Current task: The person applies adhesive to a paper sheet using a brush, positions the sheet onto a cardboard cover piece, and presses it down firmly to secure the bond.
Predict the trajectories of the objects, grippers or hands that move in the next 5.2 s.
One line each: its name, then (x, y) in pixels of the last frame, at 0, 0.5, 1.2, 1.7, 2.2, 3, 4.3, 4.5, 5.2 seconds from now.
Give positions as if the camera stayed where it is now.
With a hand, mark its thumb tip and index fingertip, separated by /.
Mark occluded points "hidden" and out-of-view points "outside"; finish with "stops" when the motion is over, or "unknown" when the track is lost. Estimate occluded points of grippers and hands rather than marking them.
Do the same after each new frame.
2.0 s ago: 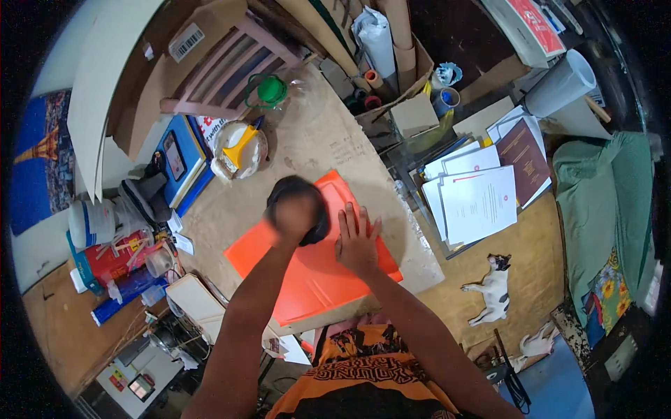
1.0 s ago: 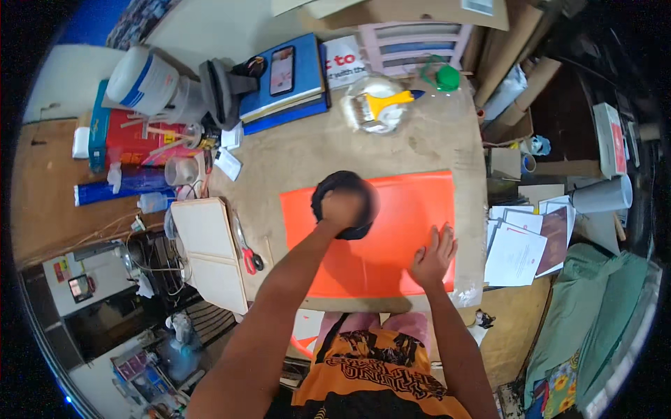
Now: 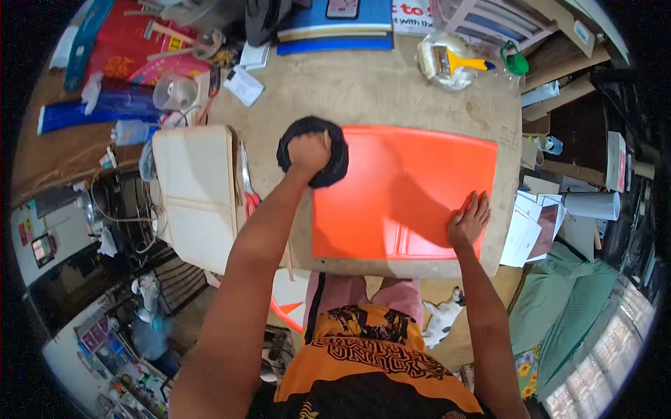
black cloth pad: (312, 152) (308, 234) (434, 258) (275, 127) (276, 137) stops
orange cover lined with two boards: (403, 193) (403, 193) (403, 193) (403, 193) (404, 190) (441, 257) (427, 199) (423, 199) (424, 189)
red-handled scissors: (248, 189) (248, 189) (248, 189) (248, 189) (248, 189) (248, 189) (308, 284) (346, 306) (360, 274)
left hand: (329, 136)/(321, 147) (329, 234)/(319, 237) (445, 270)/(450, 261) (303, 139)/(287, 113) (361, 265)/(334, 234) (325, 271)/(310, 267) (318, 282)/(316, 279) (359, 300)/(350, 296) (376, 276)/(367, 268)
right hand: (462, 210)/(478, 192) (388, 206)/(396, 179) (392, 205)/(397, 180) (447, 260)/(456, 233) (446, 271)/(461, 235) (555, 248)/(559, 244) (390, 255)/(387, 256) (383, 245)/(380, 247) (385, 236)/(381, 237)

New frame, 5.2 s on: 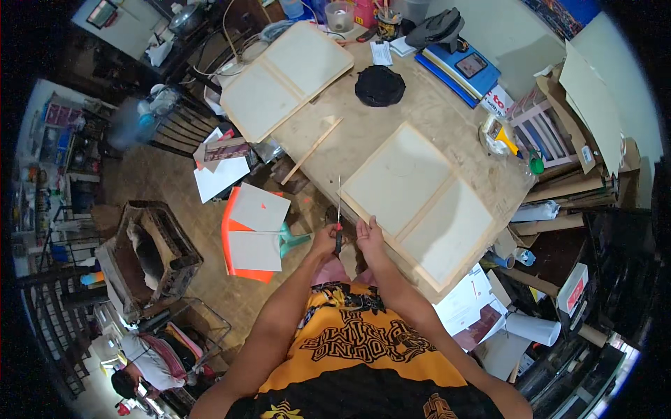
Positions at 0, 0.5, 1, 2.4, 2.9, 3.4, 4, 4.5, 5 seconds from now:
orange cover lined with two boards: (423, 207) (422, 205) (421, 209) (425, 232) (436, 226) (430, 236) (415, 251) stops
red-handled scissors: (339, 222) (339, 222) (332, 221) (339, 216) (326, 214) (338, 221) (343, 217) stops
left hand: (345, 238)/(341, 229) (346, 239)/(340, 228) (341, 238)/(338, 231) (333, 233)/(335, 226) (319, 232)/(320, 226) (331, 240)/(332, 233) (337, 233)/(342, 226) (341, 235)/(343, 225) (341, 237)/(344, 227)
right hand: (374, 215)/(368, 216) (372, 215)/(367, 217) (374, 221)/(368, 222) (383, 283)/(389, 281) (436, 309)/(433, 299) (395, 301)/(402, 299) (390, 323)/(398, 319) stops

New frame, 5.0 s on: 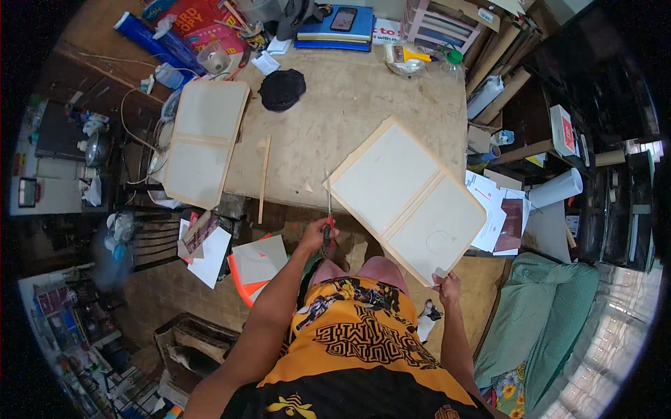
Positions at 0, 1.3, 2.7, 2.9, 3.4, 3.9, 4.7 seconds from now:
left hand: (338, 232)/(335, 222) (325, 238)/(323, 229) (323, 235)/(323, 223) (321, 235)/(321, 224) (322, 237)/(322, 227) (320, 236)/(321, 226) (320, 226)/(319, 222)
right hand: (434, 275)/(438, 267) (397, 234)/(395, 229) (398, 250)/(400, 248) stops

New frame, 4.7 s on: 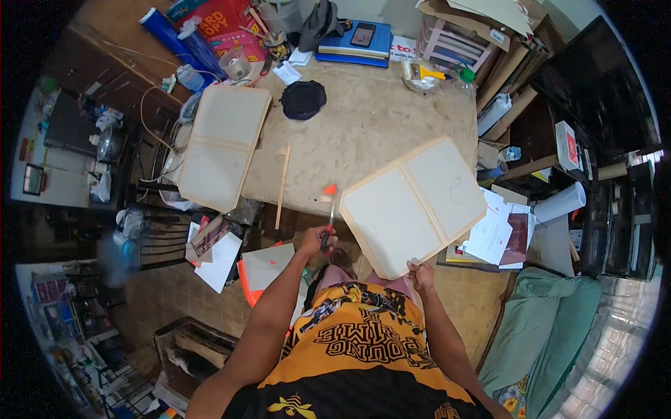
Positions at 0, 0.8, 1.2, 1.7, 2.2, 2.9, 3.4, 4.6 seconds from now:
orange cover lined with two boards: (415, 205) (395, 205) (397, 209) (402, 200) (393, 185) (219, 149) stops
red-handled scissors: (330, 224) (332, 128) stops
grey cardboard panel: (300, 297) (300, 297) (300, 297) (300, 297) (300, 297) (300, 297) (295, 299) (291, 271)
left hand: (333, 235)/(333, 231) (322, 144)/(318, 133) (326, 147)/(320, 132) (327, 161)/(310, 158) (338, 241)/(333, 243) (253, 270)/(248, 276) (307, 317)/(308, 322) (293, 292)/(289, 291)
right hand: (408, 260)/(411, 262) (456, 212)/(469, 198) (461, 207)/(468, 203) (472, 204)/(470, 187) (476, 179)/(469, 161) (230, 162)/(218, 155) (274, 246)/(272, 238) (271, 251)/(270, 246)

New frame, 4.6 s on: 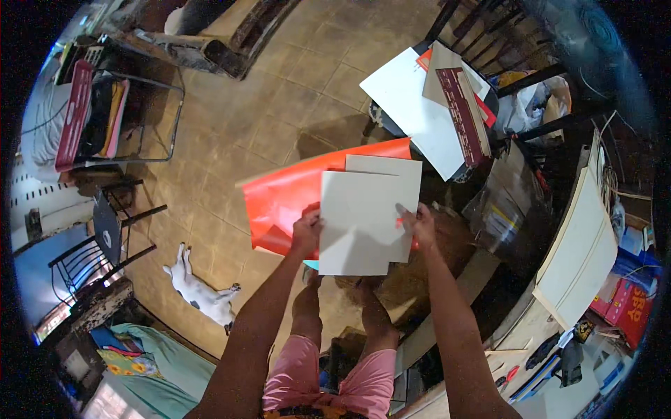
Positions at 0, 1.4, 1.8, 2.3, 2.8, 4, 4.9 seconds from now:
grey cardboard panel: (390, 194) hidden (486, 357) (469, 394) (457, 415) (435, 400) (451, 414)
grey cardboard panel: (359, 223) (411, 300) (412, 406) outside (425, 407) (411, 399) (424, 418)
orange paper sheet with tan back: (299, 199) (321, 212) (330, 206) outside (461, 347) (438, 362) (436, 372)
left hand: (325, 222)/(326, 212) (330, 245)/(332, 225) (322, 236)/(318, 235) outside (426, 368)/(423, 369) (507, 345)/(503, 342) (504, 356)/(511, 357)
right hand: (403, 211)/(408, 205) (447, 324)/(462, 301) outside/(448, 407) outside outside/(426, 418) (414, 415)/(411, 412) (429, 410)/(435, 418)

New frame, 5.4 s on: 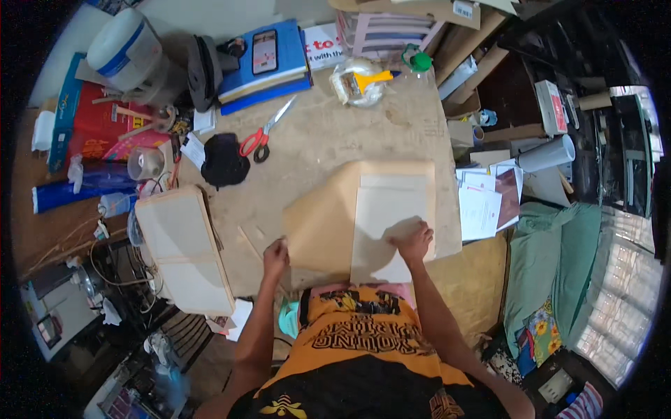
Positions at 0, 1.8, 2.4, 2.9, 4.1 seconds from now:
grey cardboard panel: (389, 235) (338, 201) (343, 227) (333, 226) (331, 233)
yellow-handled paintbrush: (370, 80) (370, 80) (370, 80) (367, 69) (348, 86)
left hand: (286, 243)/(288, 244) (278, 209)/(291, 203) (298, 199)/(292, 190) (344, 79)/(335, 76) (329, 98)/(328, 90)
right hand: (390, 240)/(421, 220) (372, 220)/(376, 213) (380, 238)/(380, 229) (366, 242)/(368, 232) (364, 241)/(362, 238)

